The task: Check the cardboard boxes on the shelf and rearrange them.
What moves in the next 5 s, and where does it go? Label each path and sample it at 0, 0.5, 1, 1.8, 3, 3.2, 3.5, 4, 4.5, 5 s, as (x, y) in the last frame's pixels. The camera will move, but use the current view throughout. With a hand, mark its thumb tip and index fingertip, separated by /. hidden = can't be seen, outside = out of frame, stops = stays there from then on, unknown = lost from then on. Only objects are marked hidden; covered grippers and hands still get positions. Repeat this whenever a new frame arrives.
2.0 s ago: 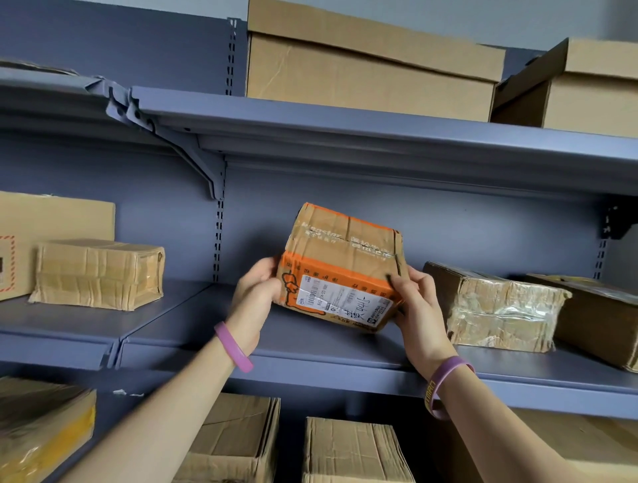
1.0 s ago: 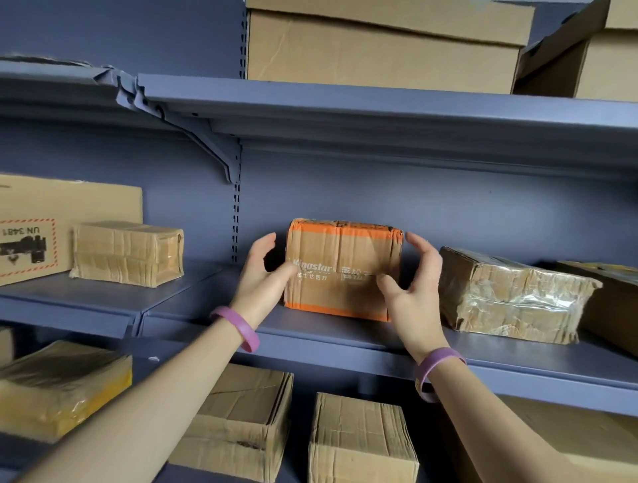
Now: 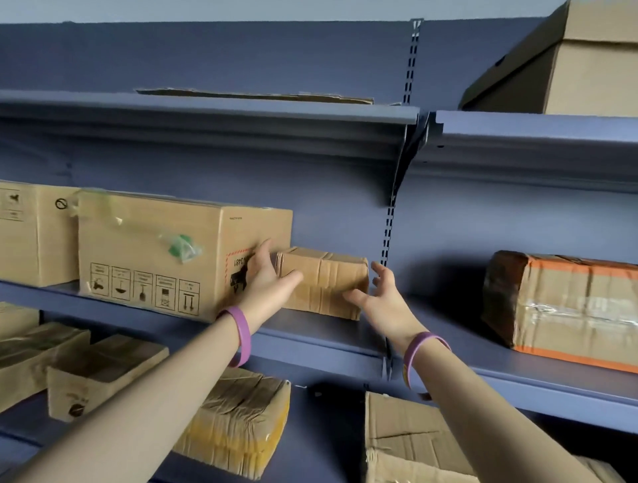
small creased cardboard box: (321, 283) (331, 271) (342, 262) (327, 263) (345, 265) (349, 268) (334, 267) (335, 271) (347, 266) (336, 265)
left hand: (304, 271)/(271, 237) (315, 274)/(301, 260) (317, 269)/(284, 252) (305, 271)/(314, 259) (304, 264)/(299, 253) (325, 279)/(325, 255) (332, 282)/(330, 263) (303, 275)/(316, 266) (296, 263)/(303, 251) (297, 246)/(303, 245)
right hand: (345, 292)/(369, 263) (348, 290)/(354, 270) (346, 276)/(377, 258) (355, 273)/(371, 260) (367, 264)/(367, 261) (352, 267)/(365, 266) (348, 274)/(353, 264) (362, 273)/(367, 264) (352, 279)/(376, 274) (363, 268)/(366, 277)

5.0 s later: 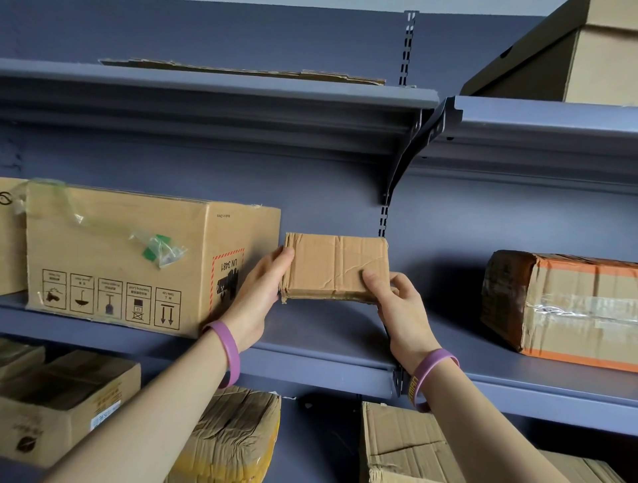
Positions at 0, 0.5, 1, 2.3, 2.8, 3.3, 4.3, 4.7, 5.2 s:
small creased cardboard box: (335, 268) (338, 276) (338, 272) (336, 277) (338, 271) (337, 280) (339, 291) stops
left hand: (292, 247)/(298, 246) (305, 288)/(296, 247) (309, 254)/(292, 252) (295, 279)/(290, 263) (299, 267)/(294, 251) (292, 294)/(288, 258) (286, 264)/(285, 222) (121, 272)/(104, 212) (61, 279)/(2, 248)
right hand: (365, 271)/(367, 280) (385, 251)/(374, 272) (357, 284)/(375, 270) (364, 302)/(379, 263) (377, 275)/(378, 268) (371, 310)/(386, 264) (348, 278)/(360, 238) (229, 267)/(250, 217) (192, 255)/(244, 216)

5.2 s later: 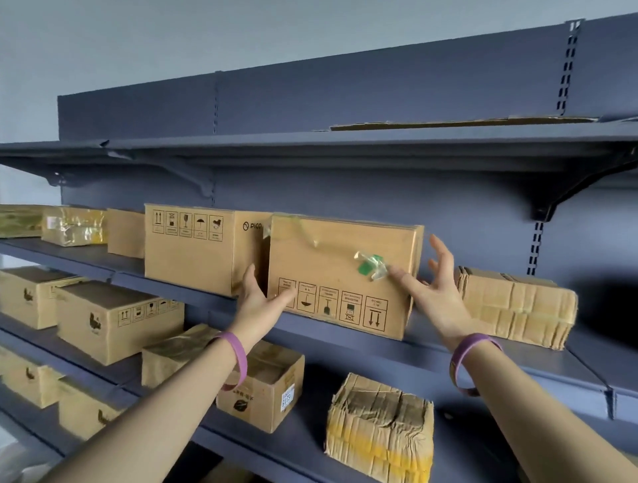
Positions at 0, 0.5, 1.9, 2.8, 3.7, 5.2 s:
large PICO box with loose green tape: (344, 276) (340, 274) (166, 461) (215, 476) hidden outside
left hand: (295, 286)/(252, 262) (299, 284)/(285, 282) outside outside unknown
right hand: (395, 271)/(427, 238) (368, 304)/(388, 251) unknown

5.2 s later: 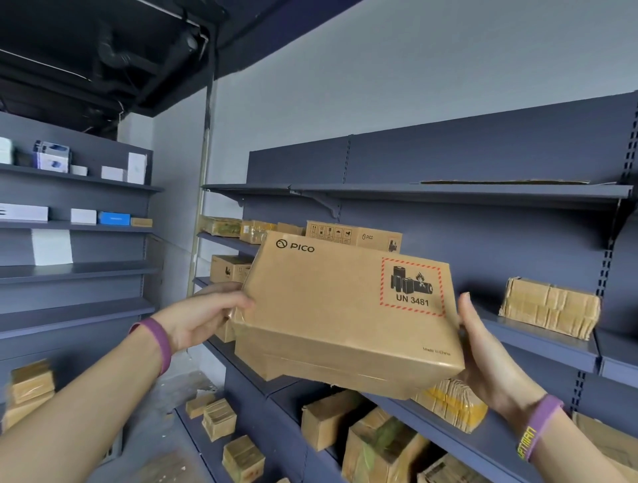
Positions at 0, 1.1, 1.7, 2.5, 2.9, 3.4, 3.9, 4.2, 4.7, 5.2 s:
large PICO box with loose green tape: (349, 313) (339, 326) (347, 317) (349, 315) (346, 293) (342, 289) (343, 287) (348, 282) (348, 266) (370, 281)
left hand: (254, 310)/(266, 297) (263, 298)/(266, 302) (258, 345)/(268, 294) (254, 270)/(270, 290) (255, 299)/(265, 284) (249, 309)/(253, 283) (243, 298)/(253, 284) (243, 295)/(252, 282) (254, 290)/(258, 278) (290, 311)/(275, 279)
right hand: (453, 291)/(417, 309) (466, 310)/(415, 318) (421, 330)/(429, 316) (409, 365)/(429, 344) (406, 363)/(433, 350) (389, 365)/(410, 328) (393, 361)/(412, 327) (396, 347)/(420, 319) (463, 319)/(425, 303) (438, 325)/(423, 322)

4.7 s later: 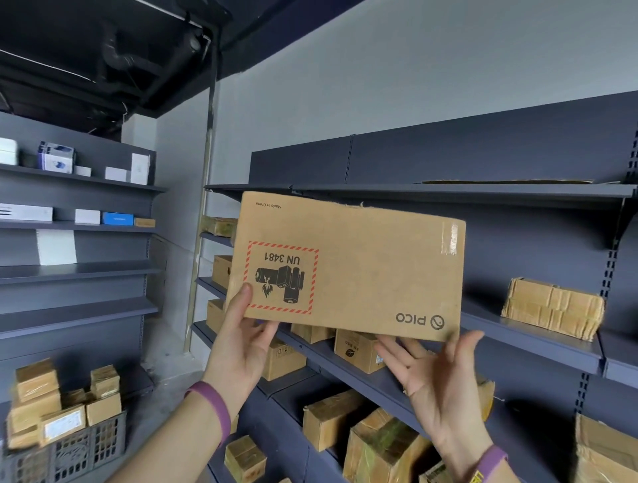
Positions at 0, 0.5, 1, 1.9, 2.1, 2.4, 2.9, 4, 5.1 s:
large PICO box with loose green tape: (348, 266) (370, 281) (358, 281) (314, 264) (342, 261) (352, 279) (323, 282) (346, 284) (337, 297)
left hand: (254, 290)/(258, 278) (289, 311)/(275, 279) (249, 282)/(279, 285) (278, 281)/(247, 276) (224, 281)/(255, 273) (243, 276)/(273, 288) (269, 288)/(276, 284) (253, 288)/(280, 287) (268, 308)/(284, 305)
right hand: (464, 320)/(426, 304) (439, 326)/(424, 322) (452, 333)/(428, 324) (361, 316)/(376, 290) (392, 318)/(384, 301) (419, 338)/(401, 319) (406, 326)/(434, 308) (439, 330)/(415, 322) (429, 325)/(402, 319)

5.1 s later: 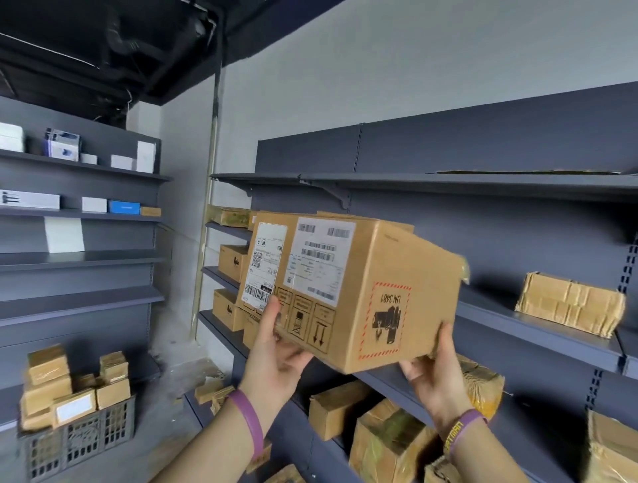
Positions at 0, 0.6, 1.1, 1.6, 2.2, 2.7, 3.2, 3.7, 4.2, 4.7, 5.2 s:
large PICO box with loose green tape: (351, 289) (394, 275) (384, 273) (394, 275) (444, 274) (431, 264) (419, 259) (428, 260) stops
left hand: (281, 299)/(297, 296) (287, 287)/(318, 278) (265, 280)/(294, 269) (301, 249)/(337, 252) (395, 280)/(394, 258) (384, 279)/(387, 259) (383, 264)/(378, 254) (393, 263)/(388, 255) (361, 244)/(359, 235) (328, 243)/(312, 234) (319, 246)/(313, 238)
right hand: (445, 319)/(416, 312) (465, 315)/(454, 313) (501, 323)/(458, 311) (481, 311)/(445, 298) (474, 306)/(469, 301) (422, 283)/(437, 290) (418, 286)/(410, 296) (425, 280)/(405, 302) (372, 264)/(366, 264) (350, 248)/(376, 245) (352, 252)/(364, 241)

